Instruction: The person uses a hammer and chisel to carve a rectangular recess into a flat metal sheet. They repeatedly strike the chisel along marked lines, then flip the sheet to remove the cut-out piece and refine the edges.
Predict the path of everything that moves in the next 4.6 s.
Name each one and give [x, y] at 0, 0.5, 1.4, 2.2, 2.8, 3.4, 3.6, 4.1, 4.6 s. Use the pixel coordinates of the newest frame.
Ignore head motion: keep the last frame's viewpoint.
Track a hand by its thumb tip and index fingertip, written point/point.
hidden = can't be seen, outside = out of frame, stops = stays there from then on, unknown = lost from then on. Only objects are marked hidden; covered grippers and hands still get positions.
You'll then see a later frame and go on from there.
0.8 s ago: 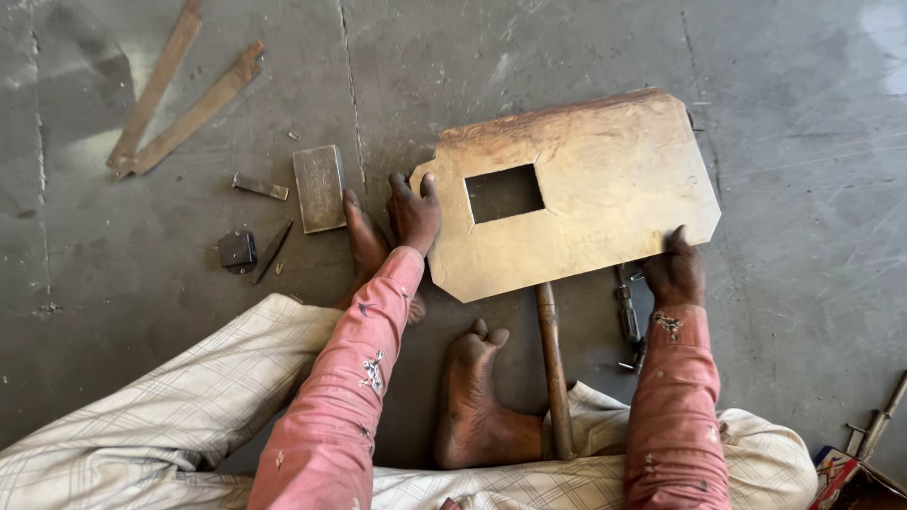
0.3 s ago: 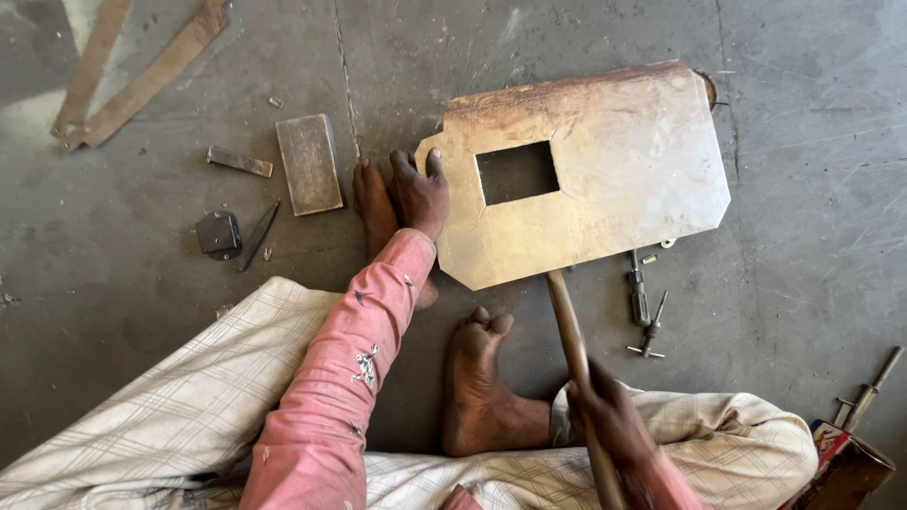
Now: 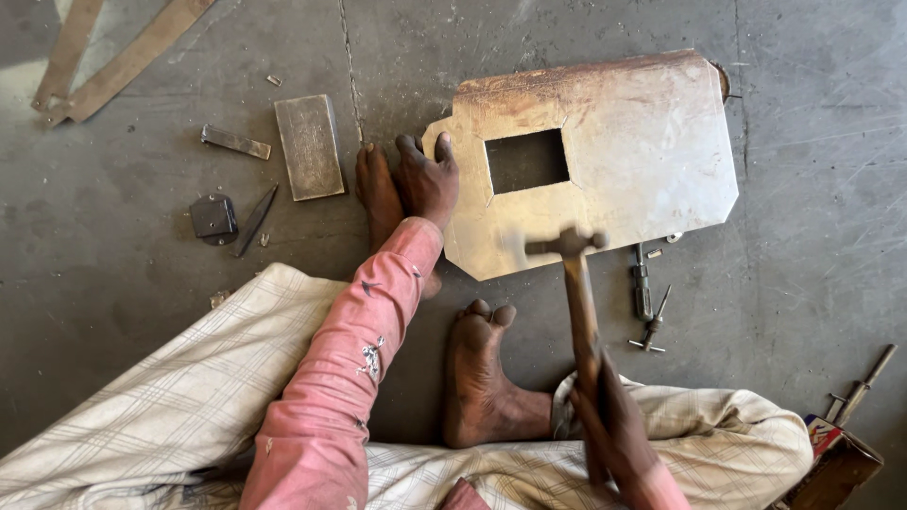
metal sheet with rectangular cutout: [587, 162] [582, 158] [589, 158] [580, 168] [583, 161] [581, 160] [581, 158] [581, 160] [632, 173]
ball-peen hammer with wooden handle: [584, 333] [575, 247] [566, 229] [579, 220] [546, 208] [535, 213] [572, 215] [572, 255] [581, 409]
left hand: [444, 135]/[418, 146] [444, 138]/[419, 150] [444, 139]/[419, 143] [445, 146]/[415, 147] [448, 150]/[418, 153] [448, 140]/[416, 142] [445, 147]/[416, 148] [445, 139]/[417, 141] [471, 174]/[443, 170]
right hand: [572, 396]/[590, 348] [551, 313]/[588, 276] [549, 277]/[574, 238] [562, 267]/[601, 224] [534, 262]/[541, 238] [534, 267]/[548, 219] [554, 260]/[565, 227] [545, 307]/[580, 269] [564, 425]/[570, 393]

